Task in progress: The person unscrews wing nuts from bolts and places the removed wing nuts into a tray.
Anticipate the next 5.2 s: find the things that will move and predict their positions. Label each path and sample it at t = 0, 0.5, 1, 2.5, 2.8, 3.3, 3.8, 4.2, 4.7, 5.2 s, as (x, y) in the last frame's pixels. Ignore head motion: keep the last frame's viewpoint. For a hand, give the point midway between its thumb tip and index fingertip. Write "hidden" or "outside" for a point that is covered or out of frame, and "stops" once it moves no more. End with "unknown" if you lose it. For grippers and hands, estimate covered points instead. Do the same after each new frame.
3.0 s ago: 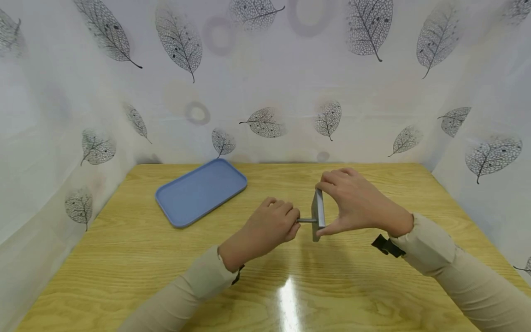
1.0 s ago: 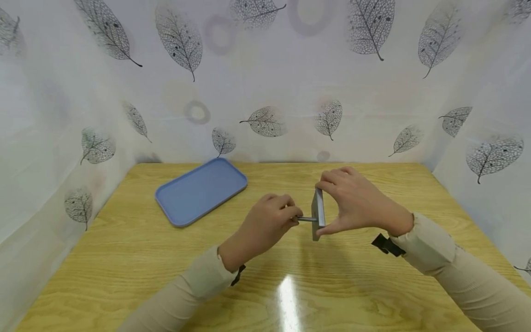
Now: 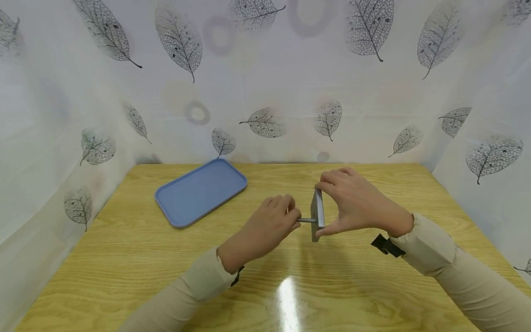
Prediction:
square metal plate with bolt: (317, 215) (318, 215) hidden (319, 216) (321, 217) (323, 218) (324, 218) (325, 217) stops
small metal wing nut: hidden hidden hidden (286, 220) (286, 220) (281, 216) (264, 202) (235, 183) (216, 180) (204, 182)
left hand: (297, 223) (298, 223) (296, 226) (286, 223) (285, 223) (283, 218) (264, 204) (238, 184) (219, 178) (205, 183)

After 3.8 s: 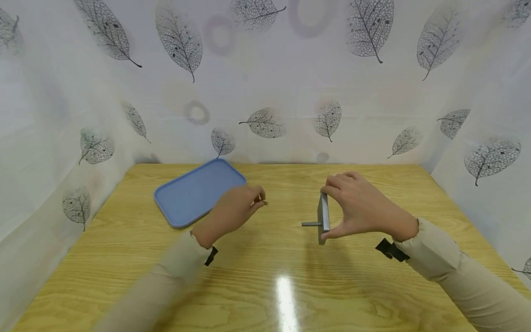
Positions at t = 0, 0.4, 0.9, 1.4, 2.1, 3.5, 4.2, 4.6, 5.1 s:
small metal wing nut: (264, 202) (234, 183) (216, 180) (203, 182) (195, 186) hidden (196, 187) stops
left hand: (264, 204) (237, 184) (218, 178) (205, 183) (197, 188) (217, 174) (281, 209) (310, 222) (322, 216)

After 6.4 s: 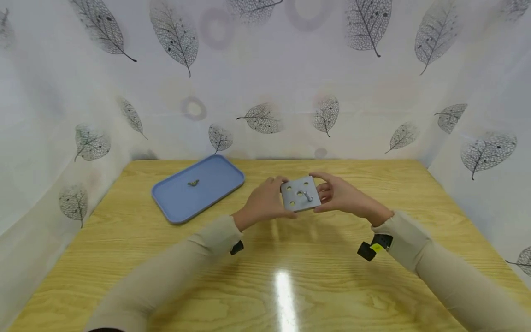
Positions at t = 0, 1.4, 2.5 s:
square metal plate with bolt: (300, 195) (287, 183) (280, 177)
left hand: (293, 199) (279, 186) (274, 180)
right hand: (312, 191) (295, 183) (288, 179)

